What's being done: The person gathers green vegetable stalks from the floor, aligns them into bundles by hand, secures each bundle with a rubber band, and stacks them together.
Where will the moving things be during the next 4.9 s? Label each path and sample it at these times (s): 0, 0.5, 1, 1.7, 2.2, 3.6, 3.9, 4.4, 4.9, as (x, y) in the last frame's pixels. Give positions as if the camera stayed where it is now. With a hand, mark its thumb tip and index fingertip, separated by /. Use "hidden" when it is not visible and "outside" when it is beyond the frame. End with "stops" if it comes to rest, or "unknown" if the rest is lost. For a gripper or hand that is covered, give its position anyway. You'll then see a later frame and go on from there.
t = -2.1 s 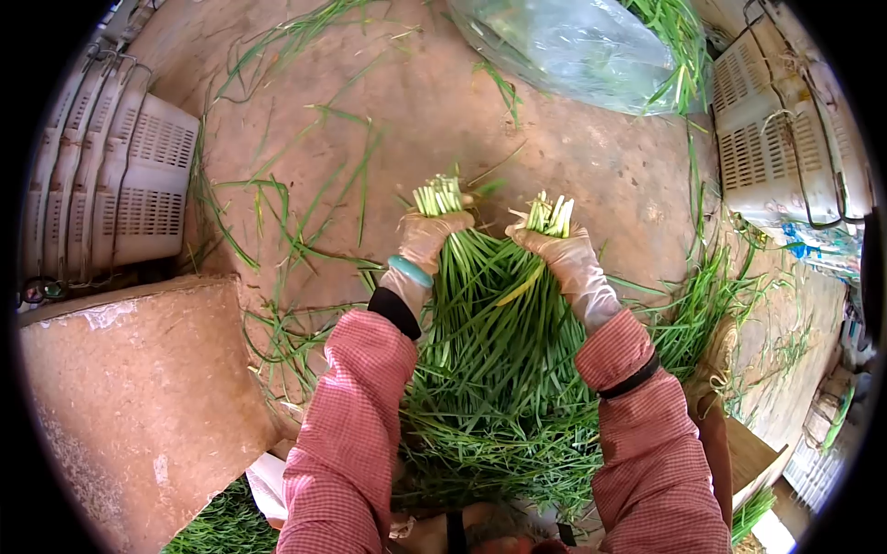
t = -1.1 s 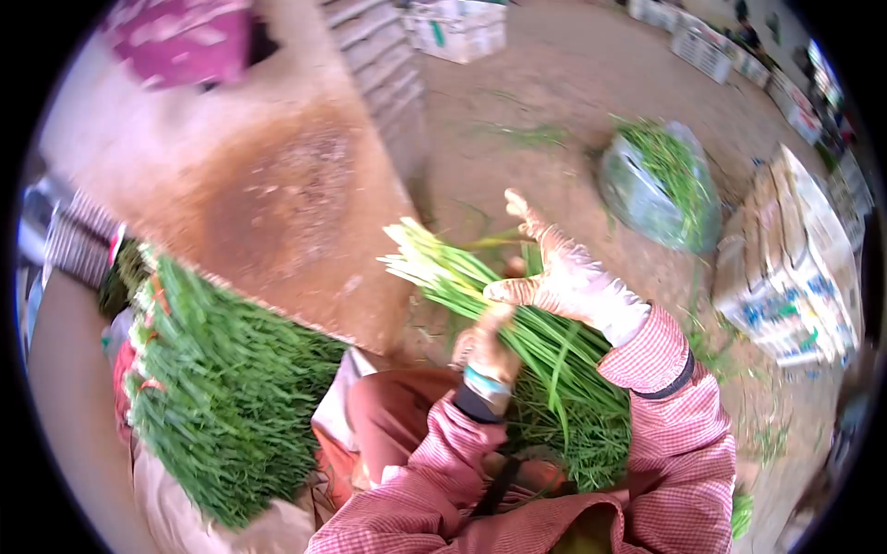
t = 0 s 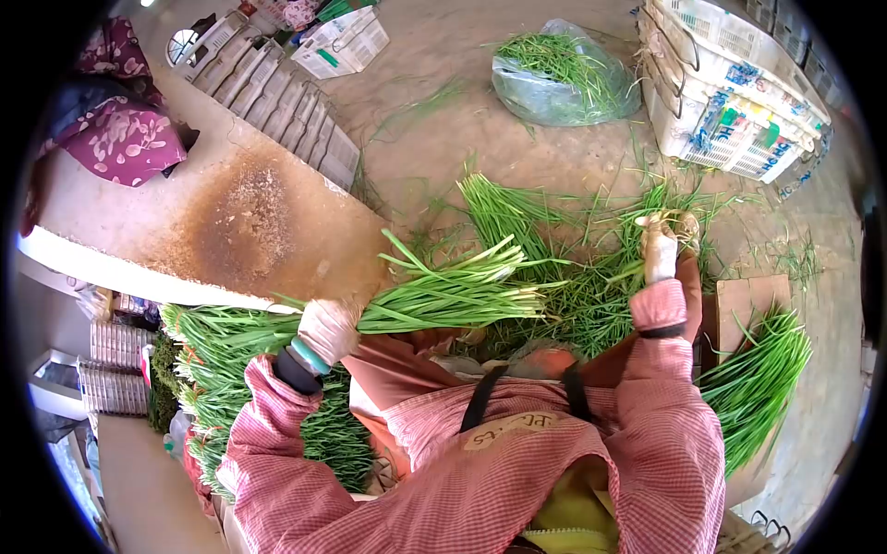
handful of green stalks: (409, 302) (416, 282) (428, 292) (437, 311) (441, 325) (449, 363) (449, 363) (452, 357) (454, 368)
left hand: (354, 324)/(375, 283) (368, 269)/(405, 225) (370, 303)/(390, 254) (377, 323)/(402, 281) (397, 380)/(414, 350) (434, 432)/(443, 415) (437, 435)/(446, 419) (445, 429)/(446, 407) (420, 408)/(418, 385)
right hand: (646, 219)/(640, 222) (507, 258)/(498, 257) (548, 294)/(548, 268) (510, 314)/(515, 292) (576, 265)/(562, 263) (580, 276)/(574, 277) (595, 279)/(579, 282) (537, 291)/(535, 278) (638, 247)/(637, 235)

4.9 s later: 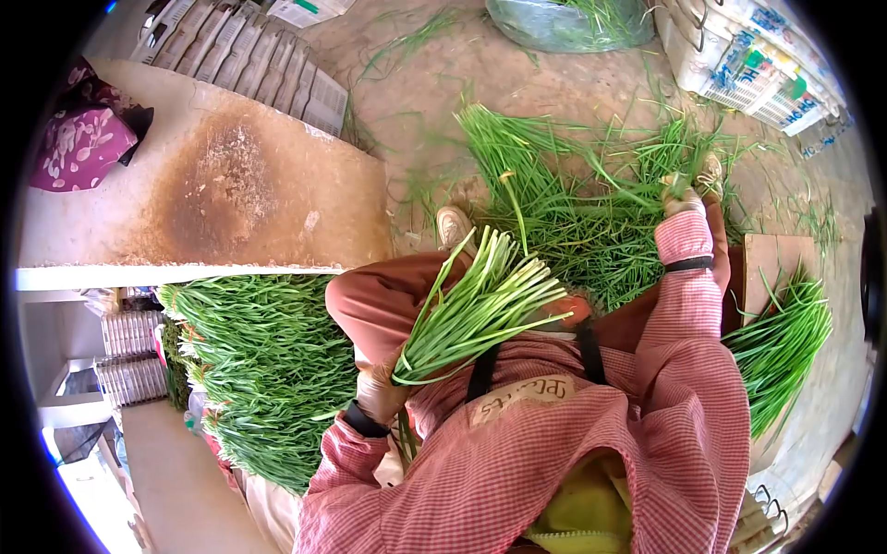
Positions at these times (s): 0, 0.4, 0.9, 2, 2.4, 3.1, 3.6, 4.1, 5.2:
handful of green stalks: (455, 325) (446, 312) (446, 317) (372, 257) (441, 268) (502, 316) (489, 317) (502, 318) (526, 322)
left hand: (420, 374)/(416, 348) (393, 355)/(397, 317) (396, 347)/(408, 303) (312, 292)/(327, 246) (376, 319)/(388, 271) (491, 376)/(511, 340) (500, 363)/(496, 332) (505, 368)/(503, 334) (521, 376)/(541, 333)
right hand: (667, 187)/(664, 174) (577, 234)/(581, 219) (522, 247)/(514, 235) (630, 265)/(637, 248) (487, 237)/(452, 237) (571, 195)/(518, 211) (610, 250)/(604, 251) (635, 200)/(648, 188) (611, 192)/(579, 195)

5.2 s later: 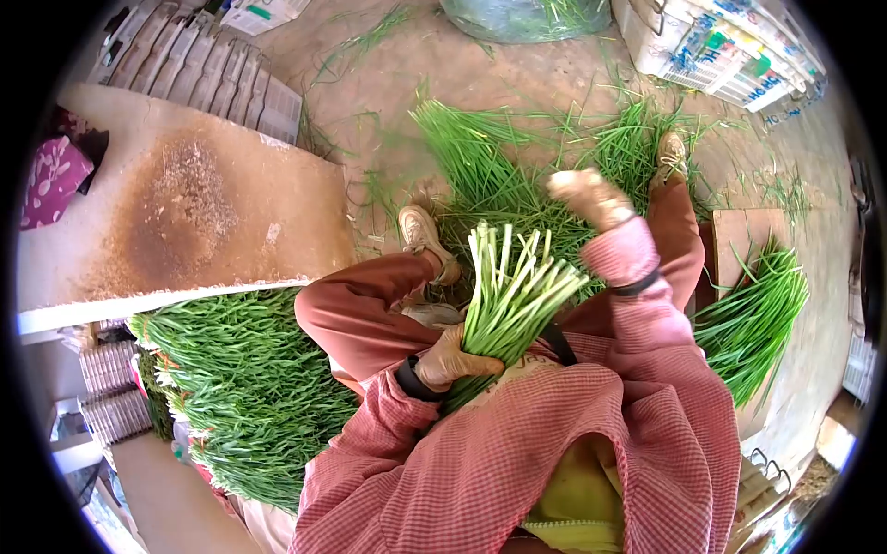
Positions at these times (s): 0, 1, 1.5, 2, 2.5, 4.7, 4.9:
handful of green stalks: (502, 319) (479, 311) (485, 311) (485, 322) (501, 322) (366, 165) (346, 202)
left hand: (503, 374)/(517, 328) (499, 345)/(492, 313) (503, 344)/(494, 314) (454, 315)/(490, 305) (474, 318)/(496, 313) (191, 91)/(193, 66) (223, 135)/(211, 119)
right hand: (577, 181)/(545, 186) (532, 232)/(531, 206) (505, 272)/(522, 252) (672, 112)/(643, 99) (487, 287)/(516, 270) (601, 272)/(598, 269) (611, 174)/(649, 110)

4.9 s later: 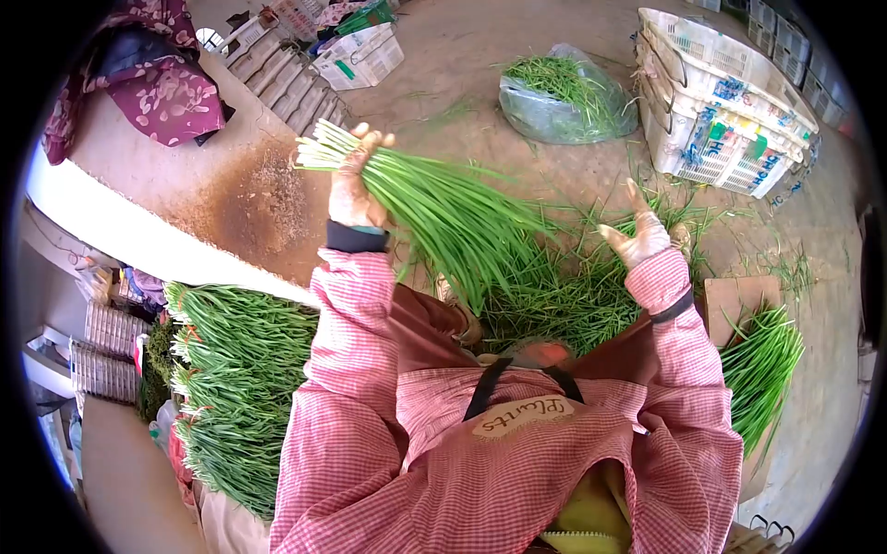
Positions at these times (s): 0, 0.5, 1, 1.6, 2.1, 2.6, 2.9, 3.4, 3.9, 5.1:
handful of green stalks: (430, 205) (503, 219) (529, 223) (696, 268) (788, 397) (767, 368) hidden hidden hidden hidden
large bundle of green stalks: (755, 371) (755, 371) (755, 371) (755, 371) (755, 371) (755, 371) (774, 372) (758, 369) (745, 378) (745, 378)
left hand: (374, 141)/(363, 131) (437, 148)/(437, 125) (436, 120)/(455, 126) (631, 143)/(634, 136) (754, 233)/(744, 206) (795, 338)/(767, 298) (786, 360)/(766, 311) (775, 380)/(764, 336) (737, 325)/(742, 312) (746, 316)/(745, 316)
right hand: (600, 226)/(629, 181) (516, 266)/(540, 244) (533, 270)/(548, 245) (673, 295)/(678, 278) (776, 392)/(781, 383) (769, 359)/(790, 371) (800, 375)/(812, 388) (775, 375)/(769, 372) (784, 387)/(777, 390) (792, 355)/(790, 358)

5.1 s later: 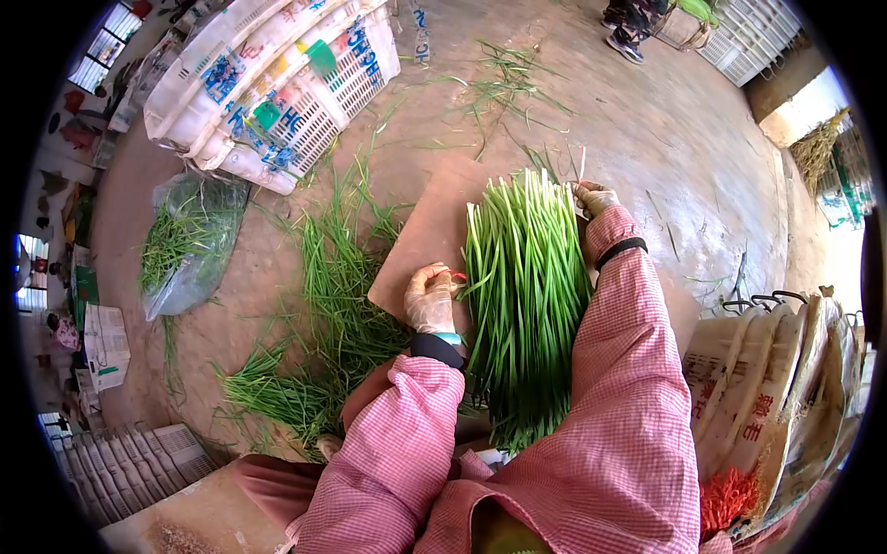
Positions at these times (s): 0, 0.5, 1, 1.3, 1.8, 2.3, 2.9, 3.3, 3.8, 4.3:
large bundle of green stalks: (527, 291) (527, 291) (538, 309) (533, 306) (529, 315) stops
red tie band: (459, 278) (598, 262) (482, 277) (501, 247) (491, 255) stops
left hand: (444, 269)/(444, 268) (457, 252)/(457, 248) (495, 257)/(492, 251) (489, 256)/(482, 244) (479, 253)/(479, 248) (477, 255)/(483, 247) (481, 256)/(483, 250) stops
right hand: (570, 185)/(573, 186) (621, 258)/(614, 256) (495, 272)/(492, 270) (507, 254)/(508, 253) (507, 267)/(508, 266) (508, 266)/(505, 265) (508, 263)/(504, 260) (500, 265)/(503, 265) (503, 268)/(502, 266) (497, 264)/(496, 260)

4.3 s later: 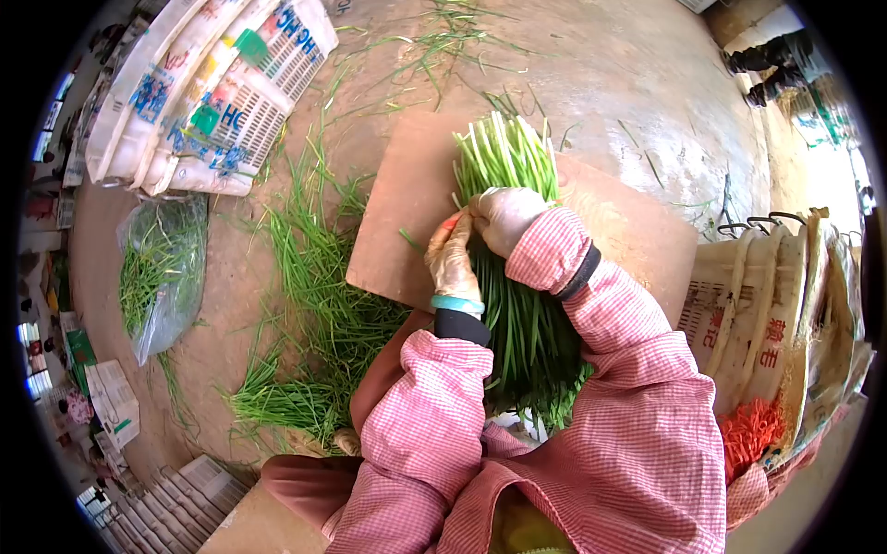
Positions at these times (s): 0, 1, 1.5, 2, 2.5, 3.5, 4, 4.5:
large bundle of green stalks: (520, 270) (503, 283) (511, 279) (515, 262) (520, 263) (656, 326) (640, 315) (507, 236)
red tie band: (464, 211) (472, 247) (515, 235) (519, 223) (533, 229) (559, 288) (518, 284) (440, 265)
left hand: (465, 218)/(465, 209) (547, 236)/(547, 222) (472, 217)/(465, 216) (480, 179)/(475, 181) (517, 151)/(420, 134) (563, 309)/(628, 304) (567, 303)/(618, 286) (427, 319)/(374, 208)
right hand: (479, 220)/(476, 215) (540, 245)/(541, 223) (553, 221)/(541, 226) (548, 223)/(536, 232) (562, 236)/(551, 231) (579, 263)/(583, 254) (518, 263)/(527, 262) (467, 288)/(462, 277)

